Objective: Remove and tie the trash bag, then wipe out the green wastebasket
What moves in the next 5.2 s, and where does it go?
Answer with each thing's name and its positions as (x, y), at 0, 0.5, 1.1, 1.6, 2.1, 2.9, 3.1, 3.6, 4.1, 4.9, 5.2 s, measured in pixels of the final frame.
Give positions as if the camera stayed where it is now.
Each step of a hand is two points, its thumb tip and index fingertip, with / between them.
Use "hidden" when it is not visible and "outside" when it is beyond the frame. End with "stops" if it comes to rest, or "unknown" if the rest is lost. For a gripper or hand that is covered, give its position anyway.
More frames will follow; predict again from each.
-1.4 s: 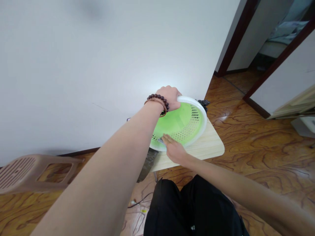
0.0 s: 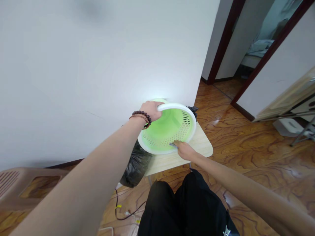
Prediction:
small gray wiping cloth: (173, 144) (172, 126) (170, 137) (164, 145) (164, 141) (169, 133) (161, 144) (175, 130) (167, 129) (171, 145) (172, 144)
left hand: (162, 112)/(165, 107) (161, 111)/(160, 108) (170, 104)/(165, 103) (163, 103)/(161, 101) (163, 106)/(162, 103) (165, 110)/(170, 103) (166, 111)/(172, 104) (165, 111)/(169, 106) (165, 111)/(169, 106) (159, 113)/(157, 110) (160, 107)/(159, 99)
right hand: (180, 149)/(172, 144) (176, 128)/(172, 127) (175, 141)/(171, 138) (171, 147)/(164, 141) (170, 146)/(165, 141) (173, 138)/(168, 132) (167, 149)/(160, 143) (176, 135)/(174, 131) (173, 136)/(168, 129) (175, 148)/(170, 143) (175, 147)/(172, 143)

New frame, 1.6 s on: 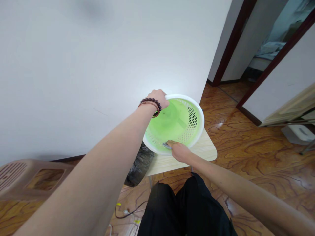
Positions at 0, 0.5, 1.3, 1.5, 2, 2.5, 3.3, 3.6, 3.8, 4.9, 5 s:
green wastebasket with white rim: (174, 124) (174, 123) (174, 125) (175, 125) (173, 126) (174, 124) (175, 127) (169, 127) stops
small gray wiping cloth: (166, 145) (167, 141) (172, 134) (163, 144) (178, 131) (171, 129) (173, 145) (175, 145) (175, 144) (166, 151) (166, 143)
left hand: (168, 102)/(165, 100) (168, 105)/(166, 102) (169, 109)/(175, 103) (170, 110)/(177, 103) (169, 110)/(173, 106) (169, 110)/(173, 105) (163, 112)/(161, 109) (164, 106)/(164, 98) (170, 108)/(174, 100) (169, 109)/(171, 107) (169, 108)/(170, 106)
right hand: (174, 147)/(167, 141) (173, 146)/(168, 141) (176, 138)/(171, 133) (170, 150)/(163, 142) (179, 136)/(177, 131) (177, 136)/(172, 129) (178, 149)/(173, 143) (178, 148)/(175, 143) (177, 147)/(173, 144) (172, 154)/(165, 147) (174, 146)/(167, 140)

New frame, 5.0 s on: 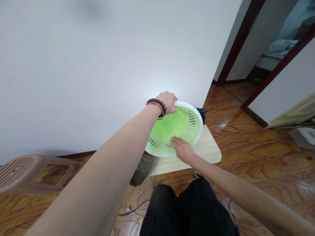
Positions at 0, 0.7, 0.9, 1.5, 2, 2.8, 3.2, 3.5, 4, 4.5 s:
small gray wiping cloth: (169, 144) (170, 142) (174, 135) (172, 134) (166, 154) (169, 136) (177, 143) (168, 140) (174, 147) (176, 132)
right hand: (178, 147)/(171, 141) (177, 145)/(171, 139) (177, 138)/(173, 134) (178, 140)/(173, 134) (174, 158)/(166, 150) (175, 141)/(170, 136) (174, 151)/(174, 143) (170, 146)/(168, 141) (172, 156)/(170, 147) (176, 137)/(173, 133)

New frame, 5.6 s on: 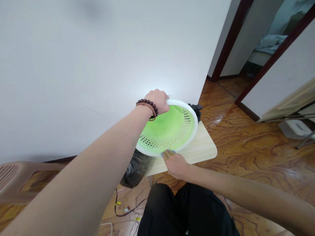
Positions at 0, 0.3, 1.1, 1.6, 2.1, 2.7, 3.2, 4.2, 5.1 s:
small gray wiping cloth: (165, 153) (169, 128) (174, 128) (167, 145) (165, 144) (169, 134) (167, 147) (179, 126) (174, 137)
left hand: (166, 107)/(167, 104) (167, 107)/(167, 104) (167, 107)/(167, 103) (166, 107)/(167, 104) (165, 107)/(166, 104) (166, 106)/(166, 104) (167, 106)/(168, 103) (160, 110)/(166, 102) (162, 112)/(170, 104)
right hand: (167, 161)/(163, 151) (171, 133)/(168, 129) (170, 134)/(169, 131) (169, 151)/(164, 145) (163, 154)/(160, 147) (169, 139)/(167, 138) (171, 153)/(167, 145) (178, 132)/(175, 132) (175, 143)/(172, 137)

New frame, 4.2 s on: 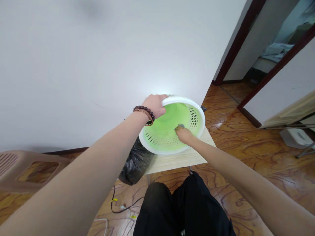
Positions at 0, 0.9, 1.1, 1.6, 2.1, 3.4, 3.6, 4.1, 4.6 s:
small gray wiping cloth: (180, 127) (175, 137) (172, 152) (176, 129) (168, 143) (164, 145) (164, 155) (164, 148) (168, 150)
left hand: (163, 109)/(169, 102) (165, 111)/(173, 104) (165, 110)/(172, 104) (165, 110)/(171, 104) (164, 110)/(171, 102) (163, 111)/(171, 104) (163, 110)/(170, 103) (162, 105)/(162, 102) (154, 118)/(147, 104)
right hand: (178, 133)/(176, 133) (175, 143)/(172, 137) (174, 162)/(169, 153) (175, 134)/(171, 131) (175, 148)/(167, 141) (166, 153)/(161, 144) (171, 160)/(162, 151) (167, 157)/(163, 146) (174, 153)/(167, 148)

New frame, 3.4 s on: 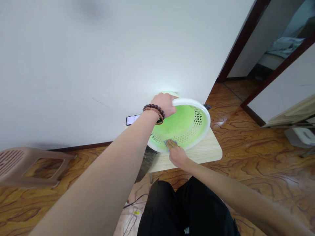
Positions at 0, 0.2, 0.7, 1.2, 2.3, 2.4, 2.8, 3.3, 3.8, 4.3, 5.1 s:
green wastebasket with white rim: (179, 125) (180, 125) (179, 122) (176, 125) (186, 134) (186, 135) (190, 138) (186, 134) (180, 124) stops
small gray wiping cloth: (170, 143) (171, 153) (171, 147) (175, 149) (180, 161) (185, 148) (182, 149) (177, 157) (175, 144) (174, 143) (177, 127)
left hand: (172, 108)/(179, 101) (172, 108)/(178, 101) (171, 102)/(170, 99) (164, 116)/(155, 101) (167, 159)/(167, 154) (168, 160)/(167, 155) (168, 160)/(166, 155) (166, 154)/(165, 151) (176, 102)/(175, 92) (180, 103)/(181, 98) (175, 103)/(176, 100)
right hand: (172, 152)/(167, 142) (178, 158)/(169, 149) (174, 155)/(170, 144) (181, 152)/(174, 146) (183, 166)/(178, 155) (188, 155)/(183, 146) (184, 153)/(181, 149) (183, 168)/(176, 154) (180, 148)/(174, 142) (179, 148)/(175, 142) (182, 128)/(178, 127)

